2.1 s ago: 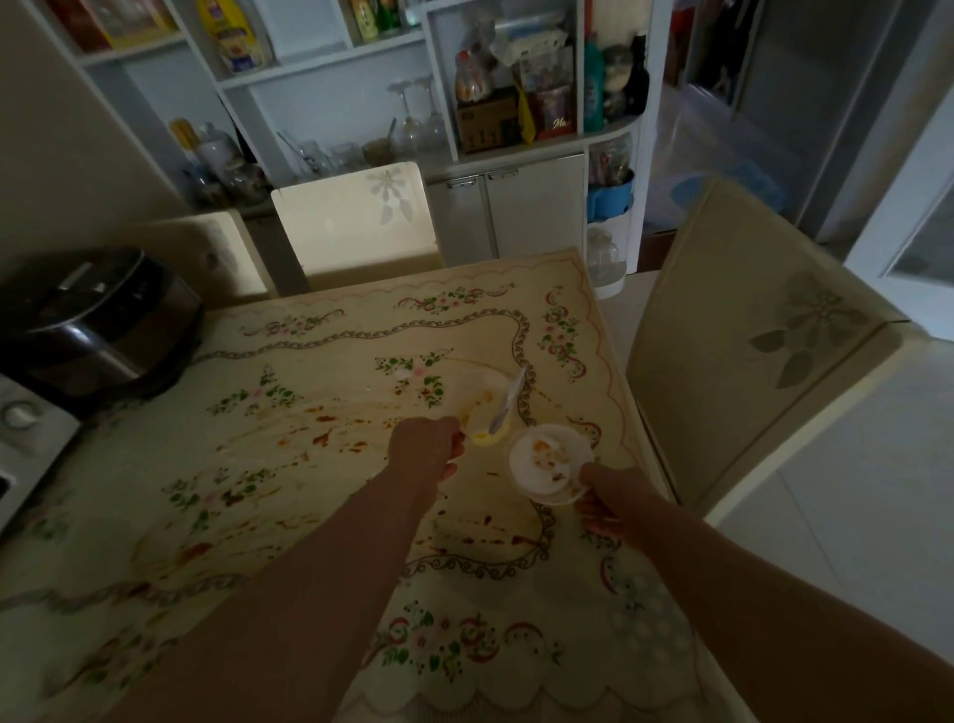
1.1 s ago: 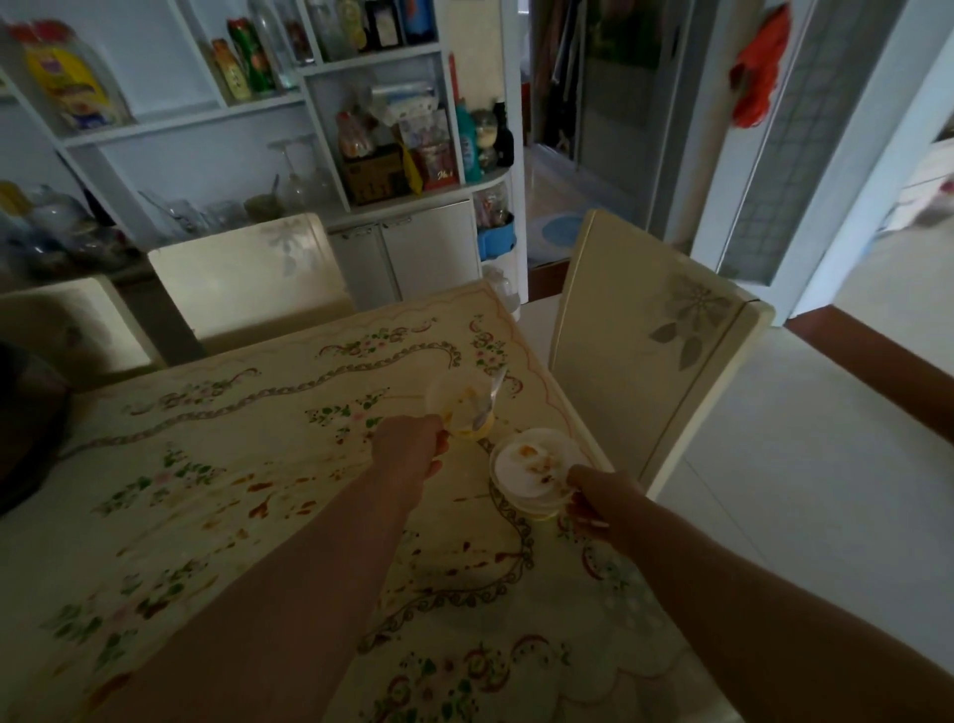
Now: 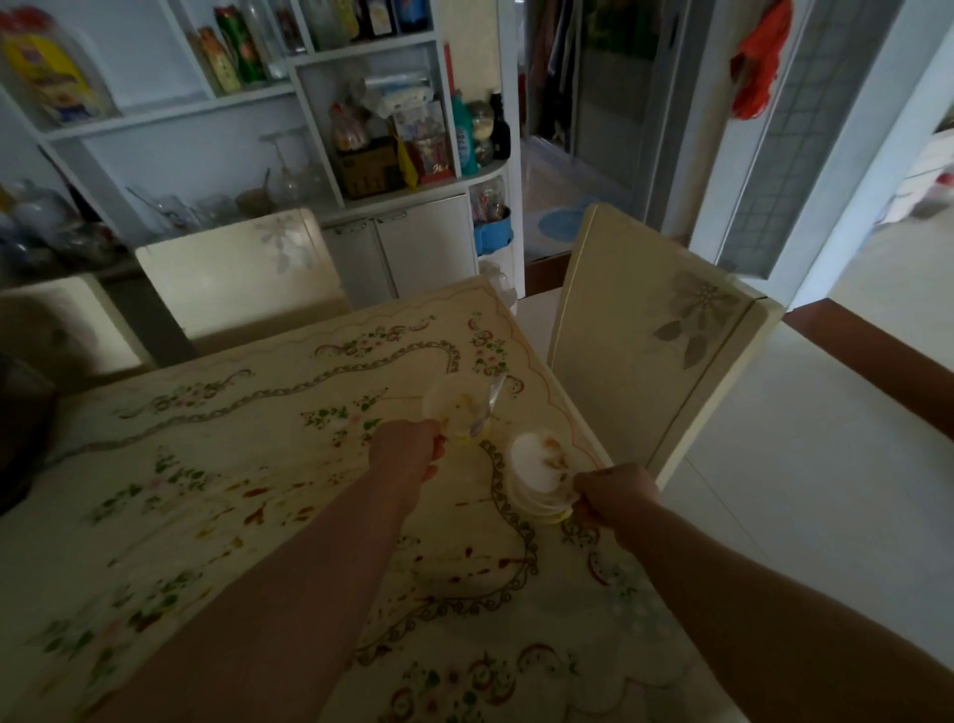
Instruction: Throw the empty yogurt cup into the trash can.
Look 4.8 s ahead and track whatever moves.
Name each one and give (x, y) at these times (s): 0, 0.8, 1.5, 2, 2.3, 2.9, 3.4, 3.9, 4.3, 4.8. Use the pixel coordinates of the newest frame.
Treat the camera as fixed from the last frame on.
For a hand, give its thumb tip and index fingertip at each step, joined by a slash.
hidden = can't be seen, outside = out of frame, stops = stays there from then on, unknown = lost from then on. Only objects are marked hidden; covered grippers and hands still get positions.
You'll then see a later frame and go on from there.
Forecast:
open yogurt cup with raised lid: (458, 407) (719, 396) outside outside outside outside outside outside outside outside
yogurt cup covered by stained white lid: (541, 476) (740, 473) outside outside outside outside outside outside outside outside
left hand: (435, 429)/(425, 425) (655, 410)/(663, 421) outside outside outside outside outside outside outside outside
right hand: (572, 489)/(580, 495) (794, 485)/(799, 498) outside outside outside outside outside outside outside outside

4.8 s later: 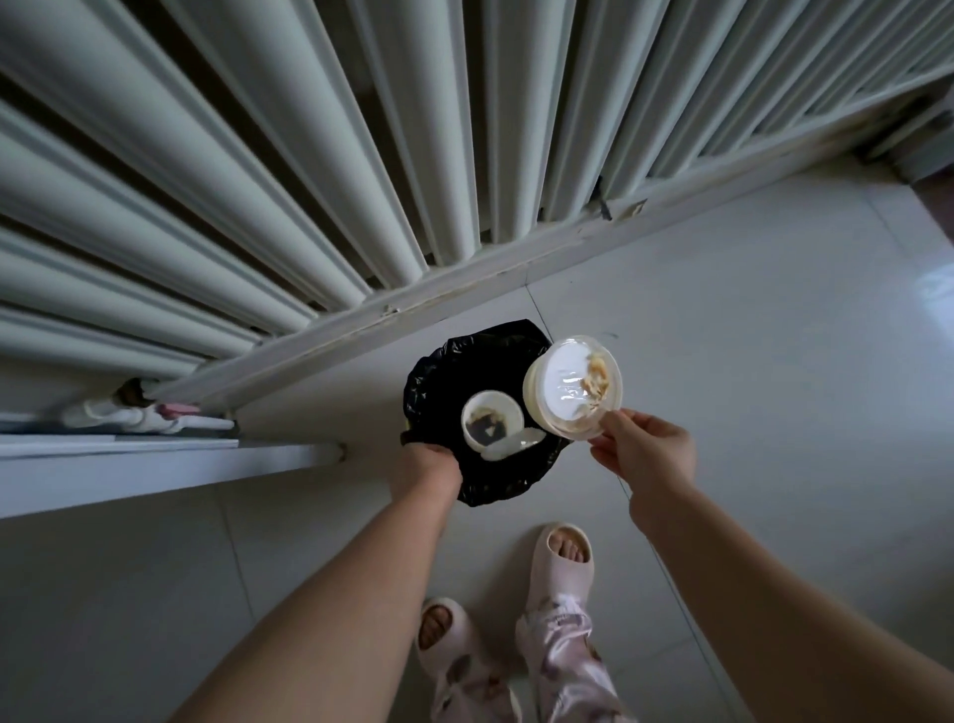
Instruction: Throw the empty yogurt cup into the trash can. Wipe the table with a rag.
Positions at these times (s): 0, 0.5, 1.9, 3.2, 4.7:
yogurt cup covered by stained white lid: (572, 388) (539, 390) (443, 487) hidden hidden
left hand: (437, 452)/(452, 455) (412, 454)/(421, 448) (289, 436)/(306, 433) unknown
right hand: (605, 417)/(604, 420) (569, 424)/(570, 421) (522, 456)/(511, 439) unknown

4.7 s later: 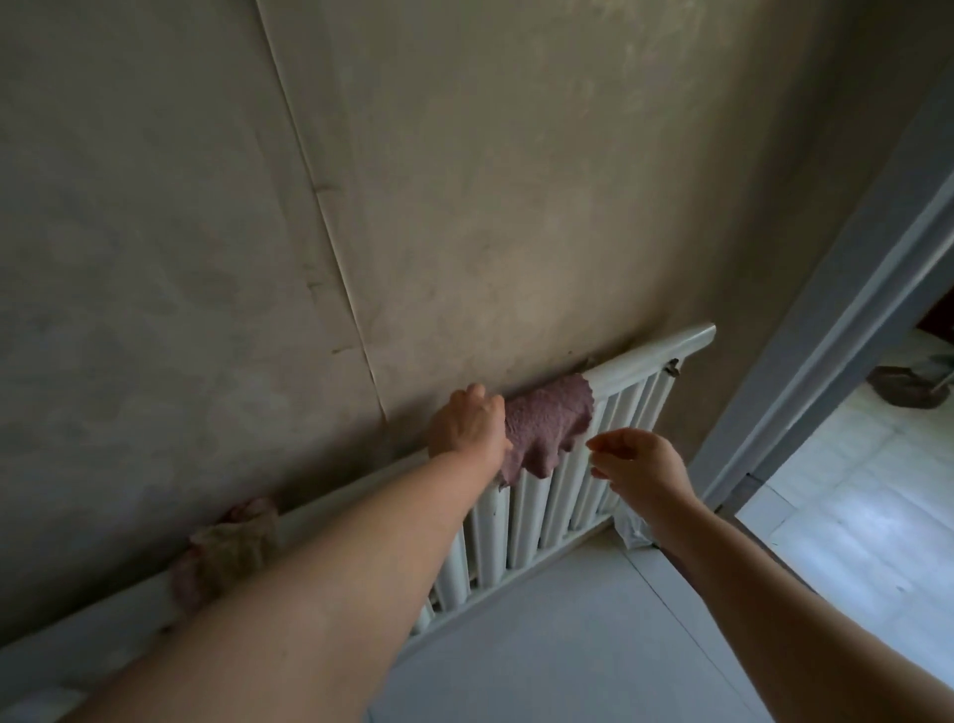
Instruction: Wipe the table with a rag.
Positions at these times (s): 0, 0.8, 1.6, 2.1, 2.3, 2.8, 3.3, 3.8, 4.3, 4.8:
purple rag: (543, 423) (268, 674) hidden hidden hidden hidden hidden hidden hidden hidden
left hand: (512, 433)/(496, 403) (108, 711)/(128, 697) unknown
right hand: (594, 453)/(583, 448) (300, 565)/(281, 547) unknown

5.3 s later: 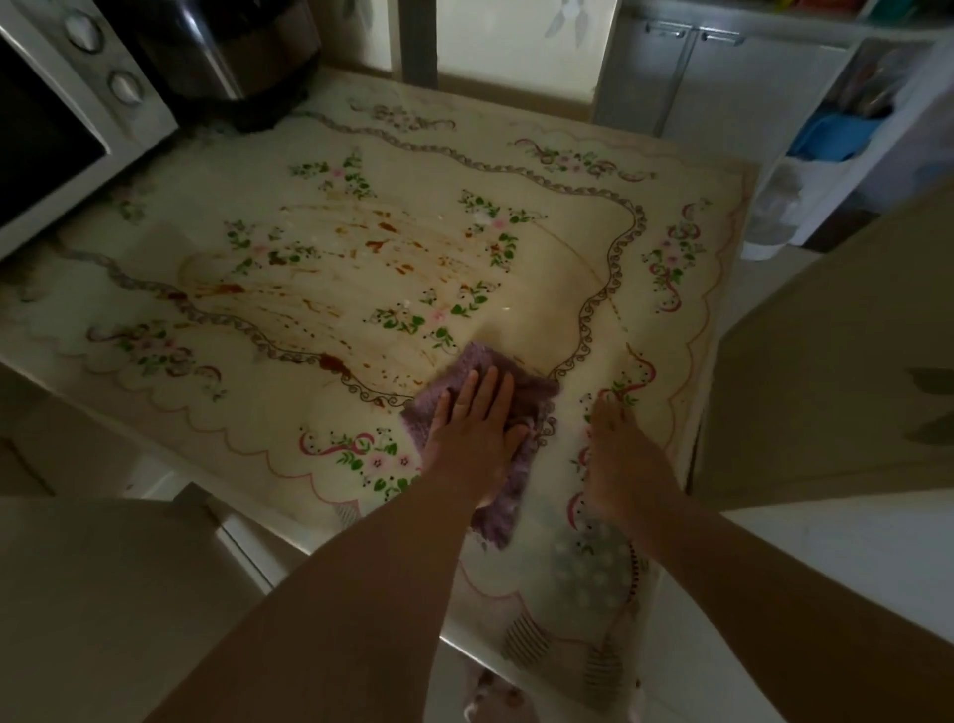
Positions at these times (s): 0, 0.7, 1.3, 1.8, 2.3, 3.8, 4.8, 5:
purple rag: (481, 431) (379, 475) (376, 472) (312, 364) (257, 316) (171, 393) (362, 428) (348, 446)
left hand: (520, 418)/(505, 368) (433, 459)/(402, 411) (426, 461)/(403, 409) (355, 349)/(335, 311) (296, 296)/(277, 268) (193, 367)/(133, 364) (323, 416)/(346, 400) (304, 425)/(287, 383)
right hand: (591, 450)/(598, 388) (585, 447)/(594, 395) (477, 447)/(462, 392) (393, 389)/(384, 334) (316, 343)/(323, 296) (318, 342)/(302, 306) (484, 468)/(470, 443) (472, 468)/(451, 430)

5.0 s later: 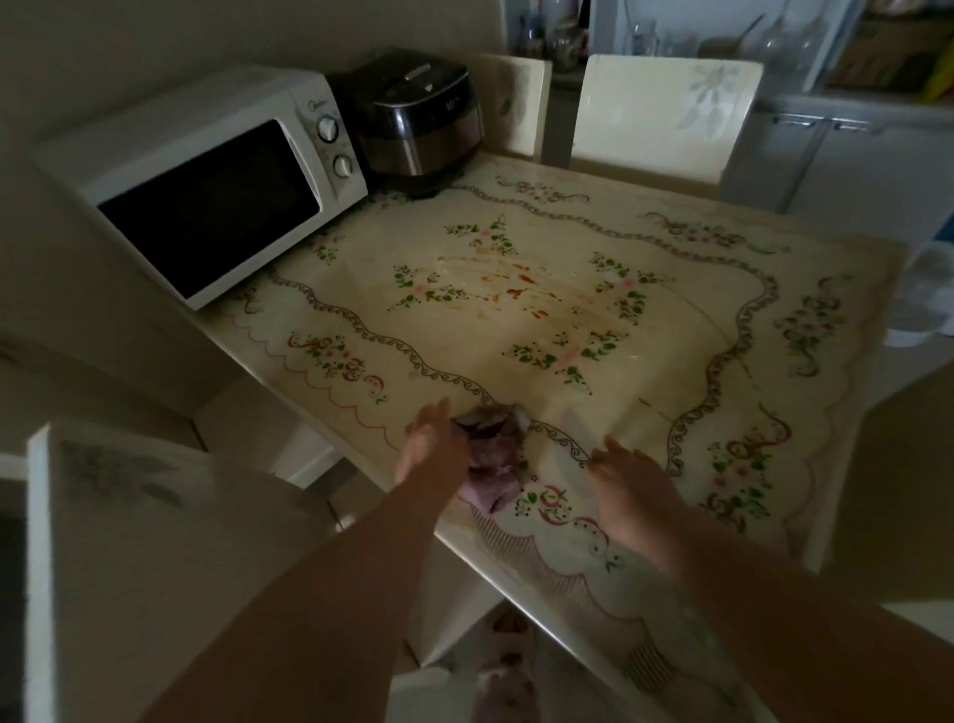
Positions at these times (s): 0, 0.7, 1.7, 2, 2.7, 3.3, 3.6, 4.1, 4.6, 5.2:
purple rag: (490, 455) (398, 352) (388, 256) (420, 250) (495, 280) (598, 332) (662, 368) (694, 452) (660, 454) (658, 464)
left hand: (460, 429)/(447, 394) (436, 365)/(417, 335) (420, 263)/(396, 245) (448, 264)/(433, 240) (523, 307)/(510, 273) (630, 376)/(618, 327) (692, 416)/(688, 363) (698, 501)/(721, 457) (617, 447)/(635, 410) (664, 481)/(664, 428)
right hand: (604, 491)/(583, 455) (491, 386)/(476, 358) (451, 352)/(445, 312) (450, 349)/(444, 309) (655, 360)/(663, 319) (743, 432)/(756, 392) (763, 472)/(773, 424) (768, 507)/(762, 477) (766, 517)/(772, 481) (780, 499)/(782, 481)

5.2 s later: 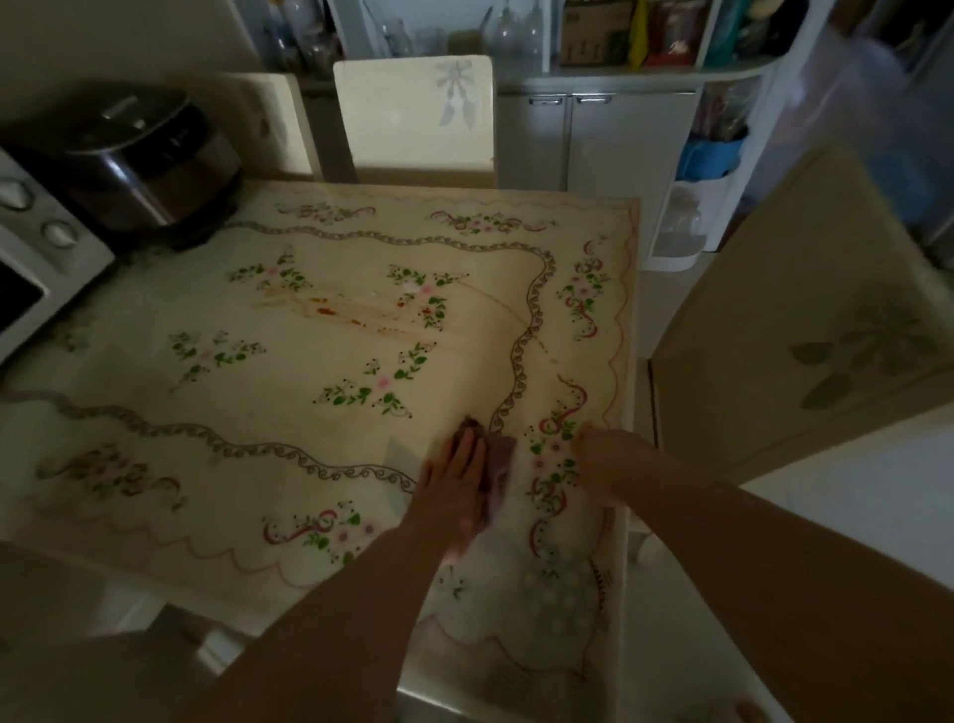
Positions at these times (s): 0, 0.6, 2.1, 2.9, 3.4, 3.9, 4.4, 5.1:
purple rag: (480, 468) (529, 476) (547, 309) (510, 324) (481, 349) (454, 292) (464, 276) (407, 336)
left hand: (488, 483)/(478, 430) (560, 475)/(505, 455) (563, 296)/(528, 314) (515, 304)/(497, 337) (480, 330)/(471, 364) (459, 272)/(442, 302) (524, 316)/(505, 337) (494, 359)/(474, 393)
right hand: (584, 462)/(588, 441) (677, 384)/(649, 375) (590, 219)/(581, 240) (510, 251)/(445, 241) (487, 247)/(423, 249) (482, 248)/(426, 255) (505, 284)/(463, 293) (443, 337)/(403, 354)

